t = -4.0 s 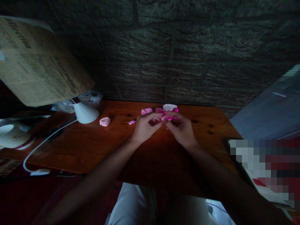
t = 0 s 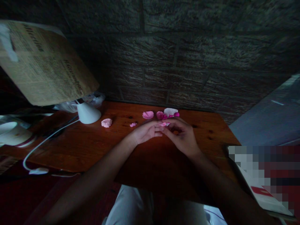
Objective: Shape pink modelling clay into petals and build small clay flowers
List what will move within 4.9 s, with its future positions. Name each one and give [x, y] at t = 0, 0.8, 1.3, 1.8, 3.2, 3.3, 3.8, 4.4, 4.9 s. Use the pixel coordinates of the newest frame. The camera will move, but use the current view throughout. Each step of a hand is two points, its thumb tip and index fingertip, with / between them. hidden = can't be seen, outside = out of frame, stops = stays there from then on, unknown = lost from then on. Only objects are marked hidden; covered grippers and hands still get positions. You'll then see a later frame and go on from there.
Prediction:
pink clay petal: [164, 124] [148, 108] [147, 111] [147, 113] [147, 112] [147, 112] [146, 113] [147, 111] [157, 117]
left hand: [165, 122]/[165, 124] [142, 114]/[141, 110] [146, 121]/[146, 113] [146, 120]/[146, 114] [146, 120]/[146, 116] [146, 120]/[147, 116] [145, 119]/[147, 115] [148, 114]/[149, 112] [155, 119]/[158, 118]
right hand: [161, 128]/[161, 123] [149, 110]/[145, 108] [148, 113]/[146, 112] [148, 114]/[146, 114] [149, 113]/[146, 113] [149, 113]/[146, 113] [148, 114]/[144, 114] [146, 112]/[146, 111] [156, 120]/[156, 116]

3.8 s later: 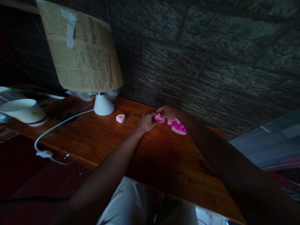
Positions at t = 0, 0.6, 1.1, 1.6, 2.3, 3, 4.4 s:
pink clay petal: [158, 116] [164, 115] [173, 123] stops
left hand: [158, 122]/[159, 118] [163, 118]/[164, 117] [171, 124]/[173, 124] [173, 125]/[173, 126] [174, 124]/[174, 126] [175, 124]/[174, 126] [175, 125]/[175, 123]
right hand: [160, 118]/[155, 117] [163, 116]/[162, 114] [174, 126]/[172, 122] stops

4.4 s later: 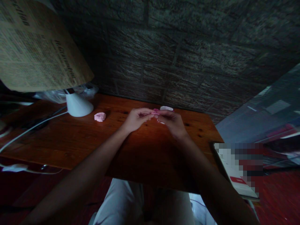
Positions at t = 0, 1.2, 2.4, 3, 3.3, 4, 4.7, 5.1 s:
pink clay petal: [156, 114] [154, 114] [156, 113] [150, 105] [145, 106] [143, 108] hidden hidden
small bit of pink clay: hidden hidden hidden [128, 121] [128, 121] [128, 121] [145, 123] [155, 124]
left hand: [155, 116]/[156, 113] [155, 117]/[156, 115] [155, 115]/[155, 115] [131, 95]/[133, 99] [131, 98]/[133, 101] [132, 100]/[133, 101] [138, 120]/[140, 120] [157, 129]/[157, 125]
right hand: [154, 116]/[155, 113] [156, 115]/[155, 113] [156, 116]/[156, 112] [152, 105]/[148, 103] [146, 107]/[144, 108] [144, 109]/[141, 109] [154, 128]/[152, 131] [157, 127]/[154, 126]

